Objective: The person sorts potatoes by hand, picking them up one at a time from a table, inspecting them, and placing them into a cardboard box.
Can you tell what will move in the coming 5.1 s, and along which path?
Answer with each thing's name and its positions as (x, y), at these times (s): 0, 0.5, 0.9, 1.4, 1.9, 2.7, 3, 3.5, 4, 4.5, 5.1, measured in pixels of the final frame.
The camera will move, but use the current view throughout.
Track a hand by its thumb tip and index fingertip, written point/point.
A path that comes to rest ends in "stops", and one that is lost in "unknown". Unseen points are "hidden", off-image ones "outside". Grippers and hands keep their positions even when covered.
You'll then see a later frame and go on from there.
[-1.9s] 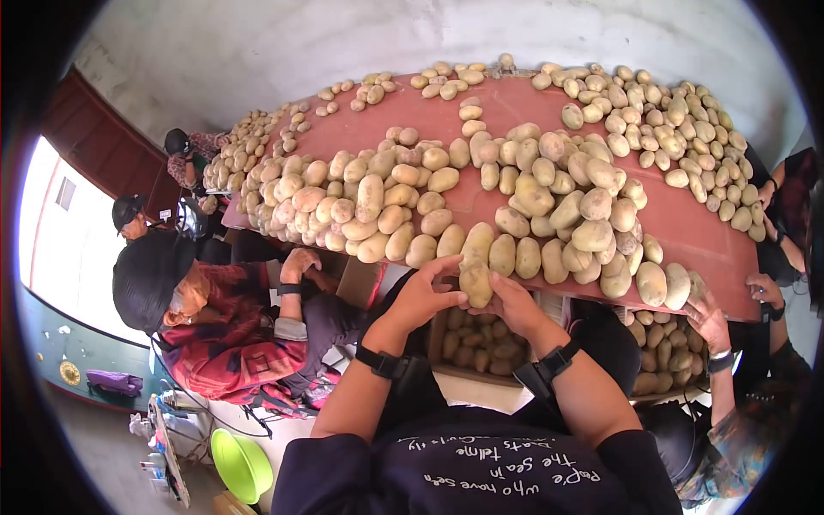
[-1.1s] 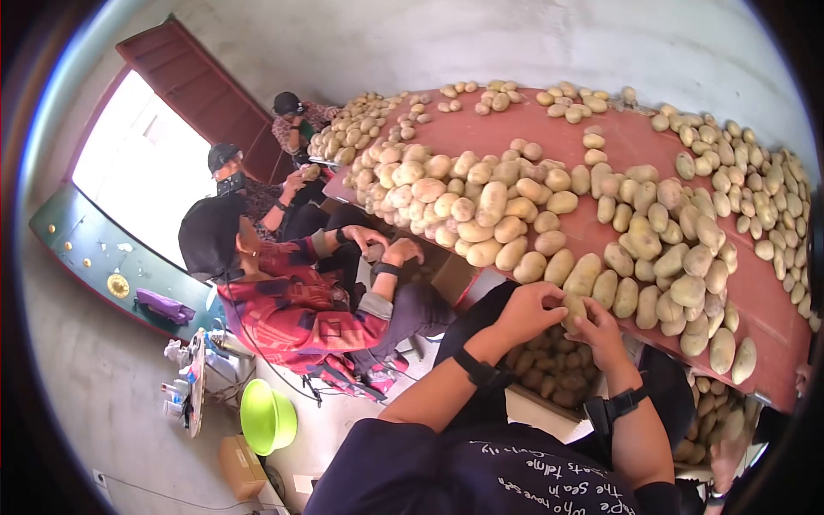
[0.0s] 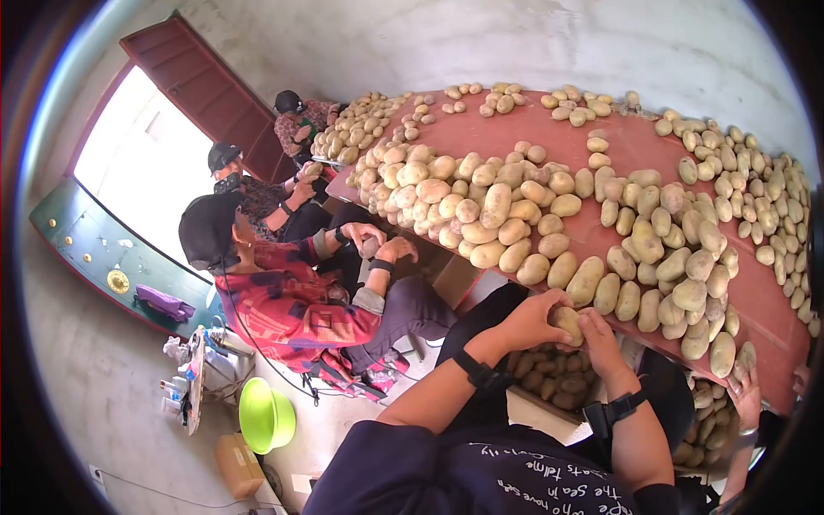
oblong yellow potato: (566, 324) (569, 326) (548, 326) (557, 351) hidden hidden hidden hidden hidden hidden hidden
oval yellow potato: (609, 212) (609, 212) (609, 212) (609, 212) (609, 212) (600, 217) (587, 220) (585, 302) (586, 315) (583, 357) hidden
left hand: (568, 338)/(570, 307) (565, 347)/(581, 310) (550, 326)/(546, 317) (561, 359)/(562, 341) (575, 291)/(565, 298) (608, 218)/(596, 217) (586, 212)/(585, 217) (571, 320)/(584, 286) (575, 329)/(580, 302) (578, 360)/(578, 349) (602, 220)/(601, 201)
right hand: (582, 318)/(571, 318) (584, 317)/(565, 316) (593, 309)/(577, 315) (590, 315)/(581, 320) (582, 325)/(575, 330) (567, 330)/(564, 333) (572, 324)/(564, 327) (620, 298)/(582, 302) (598, 323)/(593, 301) (635, 301)/(620, 297) (594, 316)/(585, 316)

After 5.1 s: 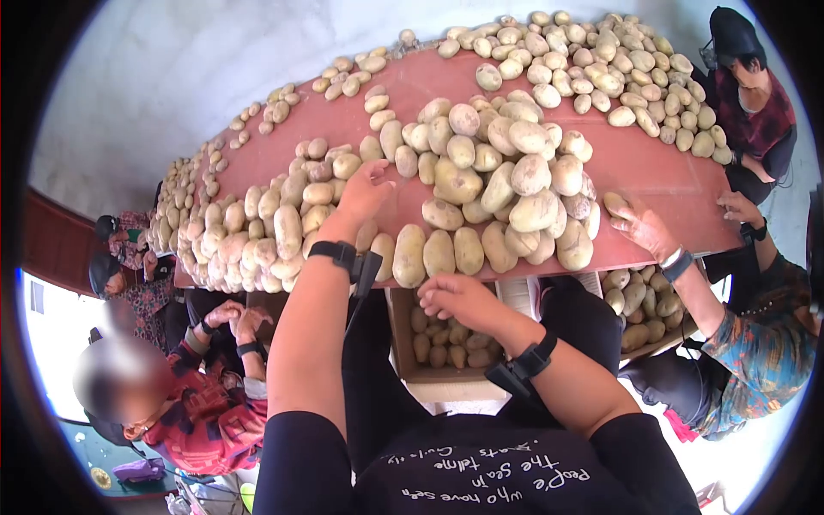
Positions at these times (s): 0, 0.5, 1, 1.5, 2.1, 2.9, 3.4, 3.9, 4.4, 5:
small tan potato: (406, 161) (400, 169) (381, 227) (413, 295) (411, 322) hidden hidden hidden hidden hidden
elongated tan potato: (461, 152) (461, 152) (461, 152) (461, 152) (461, 152) (461, 152) (460, 148) (410, 210) (417, 277) (414, 281)
left hand: (393, 186)/(386, 165) (399, 176)/(392, 161) (355, 217)/(374, 224) (391, 282)/(419, 290) (389, 310)/(423, 290) (422, 227)/(417, 206) (472, 160)/(454, 137) (384, 206)/(403, 204) (400, 288)/(397, 261) (386, 278)/(401, 275)
right hand: (427, 295)/(420, 297) (423, 301)/(417, 304) (428, 288)/(418, 291) (422, 310)/(411, 273) (433, 290)/(427, 287) (426, 315)/(425, 312) (426, 309)/(427, 307) (439, 268)/(425, 276) (438, 270)/(417, 265) (430, 302)/(419, 260)

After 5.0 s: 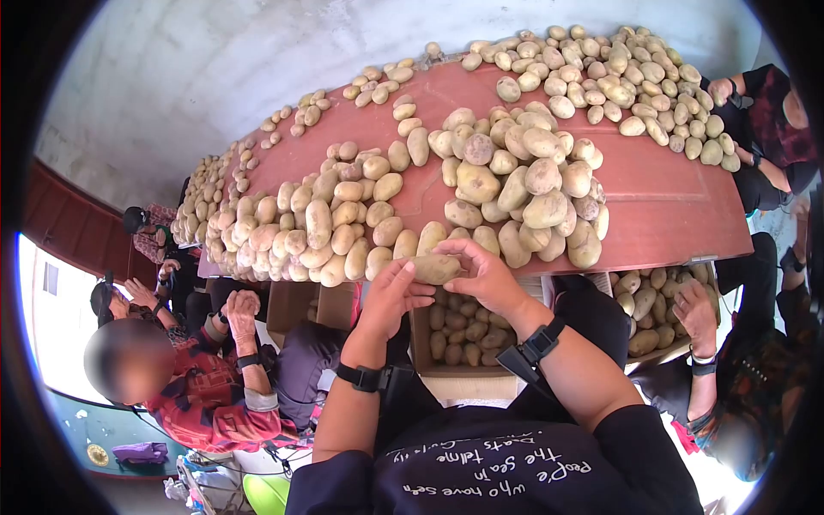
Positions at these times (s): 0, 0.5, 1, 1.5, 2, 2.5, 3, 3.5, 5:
elongated tan potato: (434, 269) (433, 268) (441, 326) hidden hidden hidden hidden hidden hidden
round pinkish potato: (478, 149) (478, 149) (478, 149) (478, 149) (481, 144) (466, 177) (427, 272) (442, 271) (448, 339)
left hand: (409, 263)/(422, 263) (422, 277)/(420, 256) (440, 333)/(439, 315) (434, 305)/(433, 303) (483, 160)/(467, 131) (440, 177)/(451, 171) (429, 281)/(417, 261) (442, 291)/(424, 260) (450, 350)/(443, 335)
right hand: (447, 287)/(439, 249) (438, 288)/(435, 252) (444, 282)/(439, 272) (443, 301)/(444, 294) (442, 303)/(444, 299) (444, 290)/(443, 287) (458, 257)/(439, 270) (449, 273)/(438, 255) (446, 285)/(440, 276)

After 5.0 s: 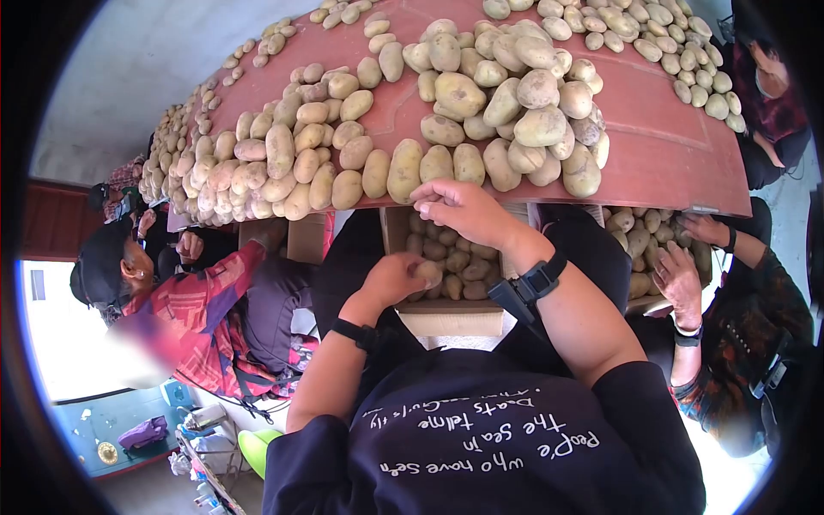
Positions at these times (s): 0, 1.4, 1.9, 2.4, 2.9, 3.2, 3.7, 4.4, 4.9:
large yellow potato: (458, 94) (448, 90) (391, 108) (396, 171) (416, 180) (405, 199) (425, 272) (456, 272) (456, 273)
left hand: (429, 286)/(421, 267) (454, 83)/(437, 80) (364, 96)/(397, 99) (403, 201)/(363, 134) (419, 225)/(369, 148) (380, 202)/(396, 171) (437, 262)/(435, 258) (447, 295)/(452, 276) (421, 206)/(431, 216)
right hand: (423, 210)/(415, 199) (426, 213)/(422, 206) (435, 178)/(423, 182) (452, 155)/(411, 172) (421, 202)/(418, 150) (427, 201)/(415, 160) (460, 161)/(439, 155) (440, 176)/(425, 172) (447, 175)/(436, 170)

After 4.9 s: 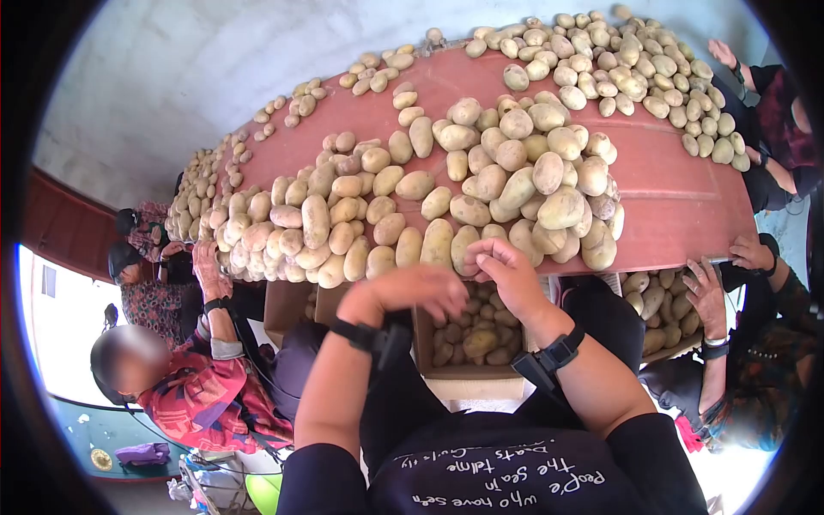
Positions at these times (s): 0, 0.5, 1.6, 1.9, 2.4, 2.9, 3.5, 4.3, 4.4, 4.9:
small yellow potato: (436, 202) (437, 197) (441, 306) (453, 352) hidden hidden hidden hidden hidden hidden
oval tan potato: (415, 185) (415, 185) (415, 185) (415, 185) (415, 185) (420, 183) (431, 275) (442, 302) (454, 314) (473, 351)
left hand: (456, 287)/(463, 295) (439, 210)/(433, 185) (444, 317)/(443, 288) (452, 367)/(456, 344) (408, 224)/(402, 199) (421, 205)/(421, 169) (420, 292)/(429, 241) (447, 311)/(440, 278) (459, 324)/(453, 295) (491, 357)/(480, 339)
right hand: (479, 258)/(468, 252) (476, 257)/(469, 254) (457, 296)/(446, 282) (456, 301)/(450, 291) (452, 311)/(448, 302) (450, 313)/(446, 305) (455, 301)/(448, 252) (467, 283)/(457, 271) (482, 261)/(469, 261) (485, 259)/(473, 255)

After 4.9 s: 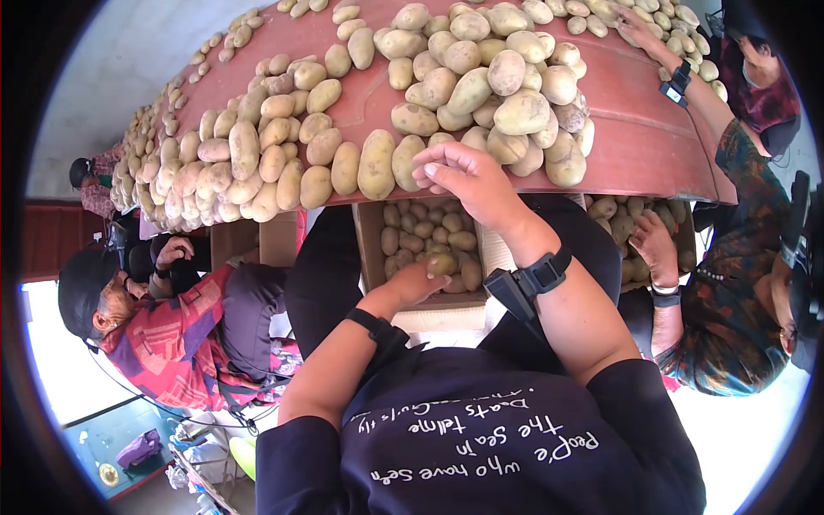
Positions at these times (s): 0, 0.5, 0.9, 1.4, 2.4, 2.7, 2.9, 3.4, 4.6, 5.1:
oblong blemished potato: (415, 120) (415, 120) (417, 119) (385, 91) (404, 175) (394, 173) (405, 182) (409, 204) (409, 196) (408, 206)
left hand: (447, 283)/(433, 263) (369, 162)/(371, 163) (432, 133)/(399, 103) (396, 97)/(382, 83) (373, 184)/(387, 163) (385, 188)/(380, 158) (395, 194)/(388, 164) (378, 183)/(408, 200) (388, 191)/(415, 196) (383, 191)/(415, 200)
right hand: (430, 168)/(416, 165) (418, 191)/(411, 189) (409, 196)/(405, 192) (409, 194)/(401, 190) (404, 208)/(402, 147) (407, 198)/(404, 150) (408, 198)/(404, 182) (414, 193)/(397, 205) (433, 169)/(405, 212) (431, 170)/(414, 230)

